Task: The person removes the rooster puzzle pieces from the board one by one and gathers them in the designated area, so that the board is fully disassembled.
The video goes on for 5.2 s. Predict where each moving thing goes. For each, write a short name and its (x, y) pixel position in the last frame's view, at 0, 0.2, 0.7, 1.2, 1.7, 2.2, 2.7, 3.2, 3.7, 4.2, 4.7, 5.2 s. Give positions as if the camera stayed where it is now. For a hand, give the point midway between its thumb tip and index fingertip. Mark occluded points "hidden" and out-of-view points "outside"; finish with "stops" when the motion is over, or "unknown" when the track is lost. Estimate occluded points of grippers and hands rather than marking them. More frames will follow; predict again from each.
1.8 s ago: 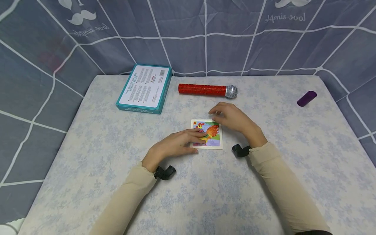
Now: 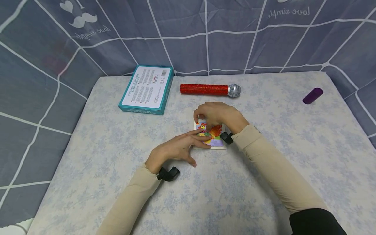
puzzle piece with rooster head and sun: (201, 126) (201, 126) (201, 126) (201, 125) (202, 124) (201, 124) (200, 123) (218, 120) (233, 124) stops
right hand: (201, 127) (201, 128) (201, 127) (201, 127) (201, 128) (199, 127) (197, 122) (215, 116) (229, 120) stops

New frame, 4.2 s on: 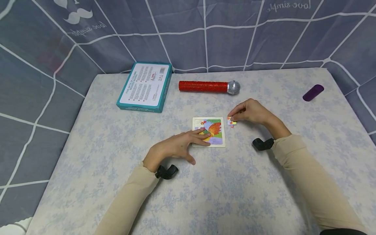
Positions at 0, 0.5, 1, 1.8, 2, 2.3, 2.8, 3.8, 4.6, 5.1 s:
blue sky puzzle piece with red tabs: (208, 123) (208, 123) (208, 123) (208, 123) (208, 123) (208, 123) (208, 123) (208, 122) (211, 121) (236, 121)
right hand: (228, 118) (229, 118) (229, 118) (209, 121) (205, 124) (205, 125) (205, 125) (203, 123) (211, 117) (234, 115)

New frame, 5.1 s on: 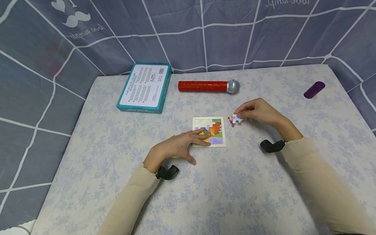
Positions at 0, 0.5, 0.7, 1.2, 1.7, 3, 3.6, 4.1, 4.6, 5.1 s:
blue sky puzzle piece with red tabs: (236, 119) (245, 121) (245, 121) (244, 121) (244, 120) hidden hidden hidden hidden (246, 120)
green and orange tail puzzle piece: (217, 123) (217, 123) (217, 123) (217, 123) (217, 123) (217, 123) (217, 123) (219, 122) (218, 124) (235, 121)
right hand: (235, 114) (243, 116) (243, 116) (242, 116) (243, 116) (215, 122) (215, 126) (216, 124) (215, 121) (231, 116)

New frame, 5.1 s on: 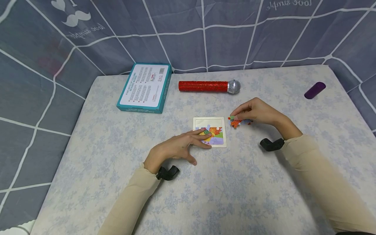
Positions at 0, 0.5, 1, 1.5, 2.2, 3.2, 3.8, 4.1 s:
green and orange tail puzzle piece: (235, 122) (257, 120) stops
right hand: (232, 116) (253, 114) (256, 116) (255, 116) (254, 114) (207, 125) (203, 130) (203, 129)

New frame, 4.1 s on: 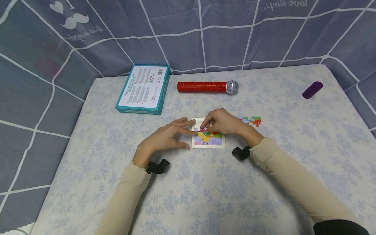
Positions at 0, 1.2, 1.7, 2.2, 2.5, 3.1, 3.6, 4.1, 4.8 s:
lavender and green puzzle piece: (199, 133) (199, 132) (200, 132) (199, 132) (199, 132) (200, 132) (209, 131) (231, 132) (232, 133)
left hand: (192, 142) (194, 136) stops
right hand: (202, 130) (200, 132) (200, 132) (200, 132) (200, 132) (200, 131) (210, 128) (232, 128) (234, 130)

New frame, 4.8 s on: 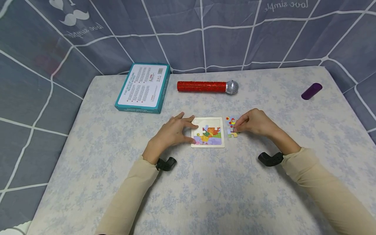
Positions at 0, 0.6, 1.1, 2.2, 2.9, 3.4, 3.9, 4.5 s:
puzzle piece with rooster body: (208, 132) (208, 132) (208, 132) (208, 132) (208, 132) (208, 131) (211, 131) (240, 132)
right hand: (233, 130) (234, 131) (226, 126) (210, 131) (211, 131) (209, 130) (212, 129) (241, 127)

